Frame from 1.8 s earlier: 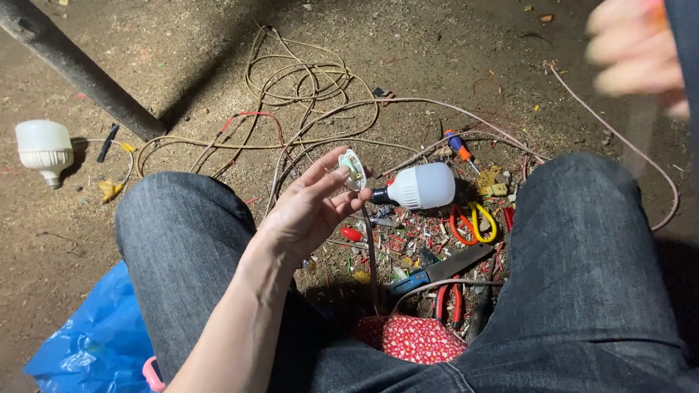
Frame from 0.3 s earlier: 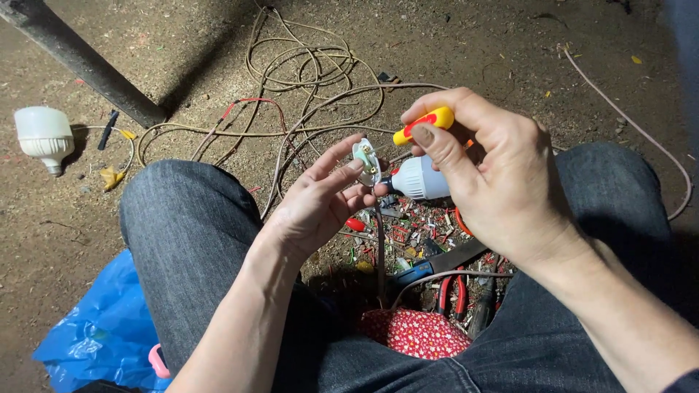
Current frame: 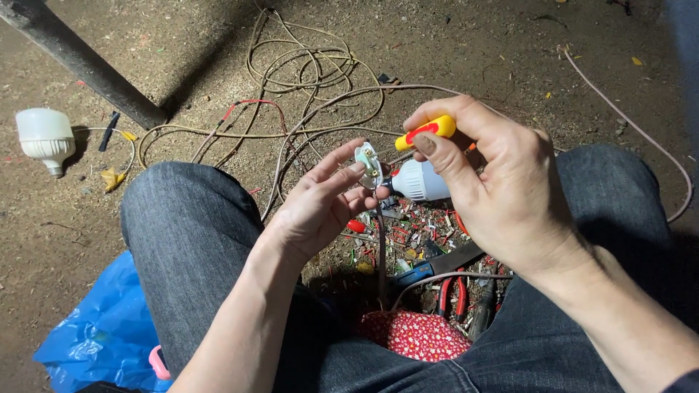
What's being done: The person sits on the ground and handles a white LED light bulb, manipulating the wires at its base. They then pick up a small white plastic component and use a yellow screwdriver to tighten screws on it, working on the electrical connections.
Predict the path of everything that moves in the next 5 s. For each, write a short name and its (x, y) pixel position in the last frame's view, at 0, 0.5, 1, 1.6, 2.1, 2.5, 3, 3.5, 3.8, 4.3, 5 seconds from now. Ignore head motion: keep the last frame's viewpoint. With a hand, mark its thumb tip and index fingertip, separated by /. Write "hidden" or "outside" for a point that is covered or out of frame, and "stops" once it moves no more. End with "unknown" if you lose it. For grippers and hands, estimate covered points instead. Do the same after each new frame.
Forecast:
yellow and red screwdriver: (423, 134) (425, 140) (425, 143) (428, 141) (435, 139) (430, 141) (444, 128) (433, 126) (426, 132) (429, 132) (431, 136)
right hand: (414, 145)/(410, 124) (417, 154)/(412, 131) (415, 156)/(412, 134) (418, 156)/(415, 133) (427, 154)/(422, 128) (417, 155)/(417, 132) (436, 138)/(430, 120) (424, 137)/(418, 119) (415, 144)/(411, 124) (419, 146)/(416, 126) (423, 148)/(419, 128)

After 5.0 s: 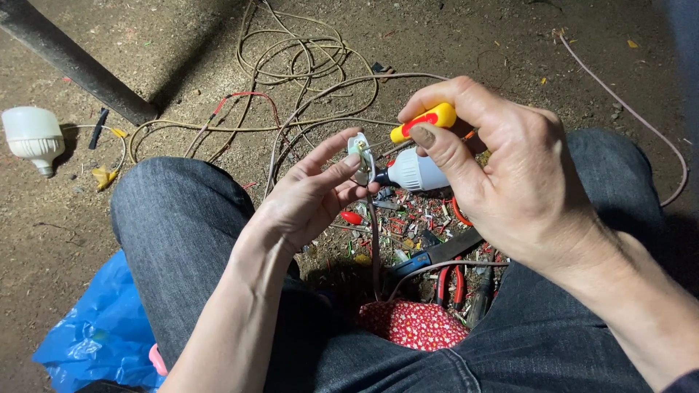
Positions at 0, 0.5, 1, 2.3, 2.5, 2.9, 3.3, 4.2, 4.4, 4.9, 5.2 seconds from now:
left hand: (348, 162)/(358, 131) (347, 157)/(364, 147) (348, 158)/(363, 144) (347, 158)/(360, 146) (346, 158)/(359, 148) (346, 157)/(360, 145) (344, 157)/(359, 148) (348, 158)/(361, 151) (349, 159)/(363, 150) stops

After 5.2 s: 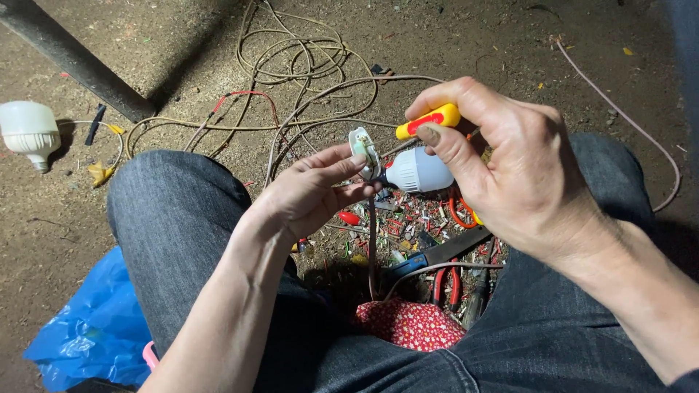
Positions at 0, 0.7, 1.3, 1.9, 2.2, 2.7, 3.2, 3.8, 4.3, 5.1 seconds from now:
small white plastic switch: (364, 152) (343, 135) (340, 123) (339, 123) (343, 125) (344, 124) (347, 130) (351, 132) (355, 134) (358, 134)
yellow and red screwdriver: (425, 122) (529, 55) (393, 165) (390, 164) (392, 165) (395, 167) (475, 101) (443, 79) (417, 106) (412, 116)
pinkish electrical cable: (372, 235) (363, 221) (374, 217) (381, 219) (385, 221) (382, 222) (377, 224) (378, 225) stops
left hand: (353, 157)/(368, 153) (334, 139)/(352, 131) (334, 127)/(341, 120) (331, 130)/(340, 120) (335, 130)/(344, 122) (338, 128)/(348, 115) (339, 140)/(353, 122) (341, 144)/(356, 125) (344, 144)/(360, 123) (346, 143)/(364, 126)
right hand: (415, 136)/(414, 113) (502, 48)/(499, 47) (360, 154)/(369, 180) (358, 151)/(361, 172) (356, 152)/(361, 173) (359, 152)/(369, 175) (474, 60)/(467, 88) (425, 74)/(426, 73) (390, 116)/(395, 99) (381, 123)/(390, 111)

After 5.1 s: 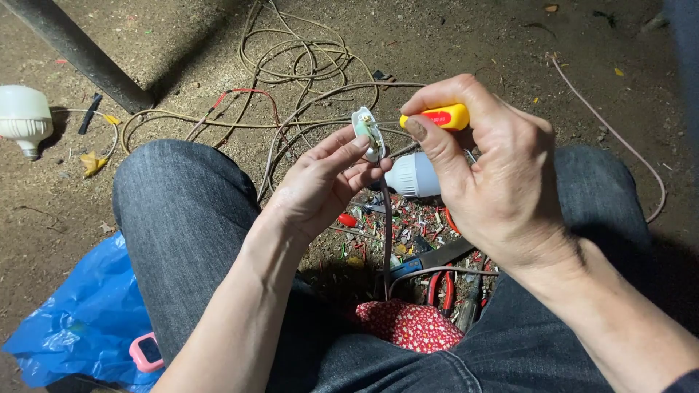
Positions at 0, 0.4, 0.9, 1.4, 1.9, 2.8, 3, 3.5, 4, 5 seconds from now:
yellow and red screwdriver: (433, 118) (436, 114) (425, 125) (419, 151) (415, 162) (434, 151) (427, 159) (439, 153) (440, 143) (446, 142)
left hand: (357, 143)/(373, 127) (358, 146)/(373, 132) (362, 147)/(376, 133) (363, 148)/(373, 134) (364, 150)/(374, 137) (359, 143)/(370, 134) (362, 144)/(372, 138) (361, 147)/(372, 142) stops
right hand: (402, 123)/(411, 112) (405, 126)/(413, 115) (394, 137)/(398, 124) (397, 156)/(393, 144) (399, 168)/(395, 154) (408, 156)/(411, 135) (402, 160)/(404, 139) (414, 155)/(414, 138) (415, 149)/(415, 133) (422, 143)/(422, 129)

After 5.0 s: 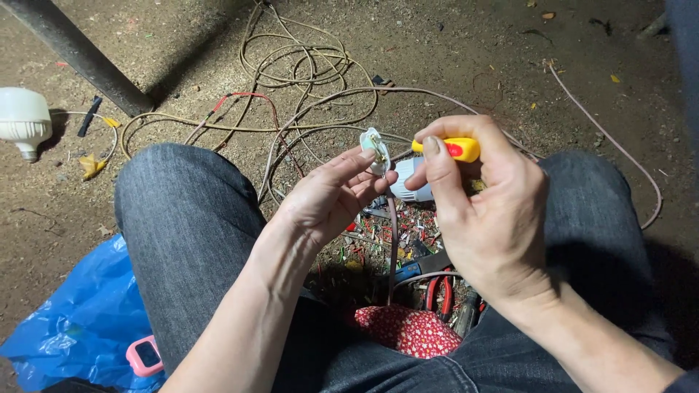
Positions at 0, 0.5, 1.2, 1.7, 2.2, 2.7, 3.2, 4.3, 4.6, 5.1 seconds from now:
small white plastic switch: (376, 152) (377, 152) (378, 152) (370, 152) (344, 121) (359, 97) (369, 104) (371, 114) (367, 118) (348, 127)
yellow and red screwdriver: (446, 148) (442, 154) (435, 163) (430, 176) (410, 174) (414, 163) (418, 162) (420, 176) (418, 178) (411, 184)
pinkish electrical cable: (394, 236) (395, 235) (391, 235) (384, 234) (378, 217) (392, 217) (403, 225) (405, 241) (407, 244) (408, 259)
left hand: (365, 157)/(375, 149) (367, 157)/(378, 149) (369, 158)/(381, 148) (360, 156)/(374, 150) (334, 129)/(343, 115) (350, 104)/(358, 85) (359, 112)/(371, 100) (380, 125)/(372, 102) (378, 128)/(369, 107) (338, 128)/(331, 110)
right hand: (423, 150)/(423, 136) (418, 159)/(418, 143) (411, 164)/(411, 150) (408, 183)/(400, 171) (391, 165)/(391, 168) (379, 152)/(377, 174) (378, 150)/(382, 203) (399, 165)/(388, 182) (400, 171)/(383, 170) (382, 174)/(370, 173)

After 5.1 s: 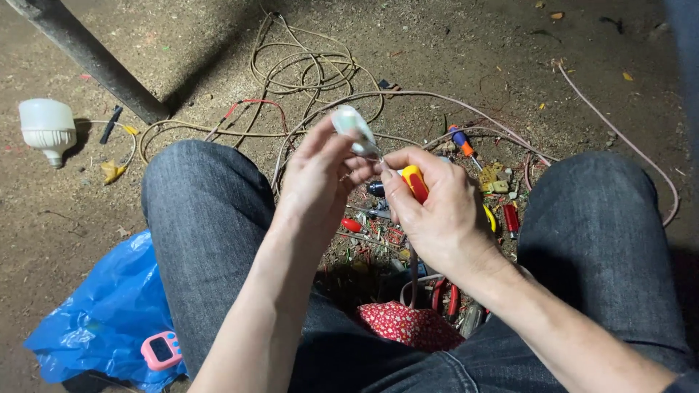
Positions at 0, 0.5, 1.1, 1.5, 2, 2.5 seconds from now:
small white plastic switch: (354, 130) (340, 176) (342, 189) (353, 197) (361, 199) (360, 203)
yellow and red screwdriver: (416, 186) (420, 182) (427, 170) (422, 177) (425, 181) (419, 188)
pinkish electrical cable: (414, 260) (402, 233) (371, 230) (372, 234) (374, 240) (377, 235)
left hand: (343, 131)/(337, 114) (342, 142)/(350, 146) (368, 161)/(370, 164) (379, 170)/(385, 172) (389, 177)/(384, 188) (382, 176)/(389, 185)
right hand: (387, 176)/(375, 175) (381, 172)/(374, 179) (397, 157)/(392, 172) (393, 158)/(391, 162) (399, 161)/(401, 166) (391, 171)/(394, 178)

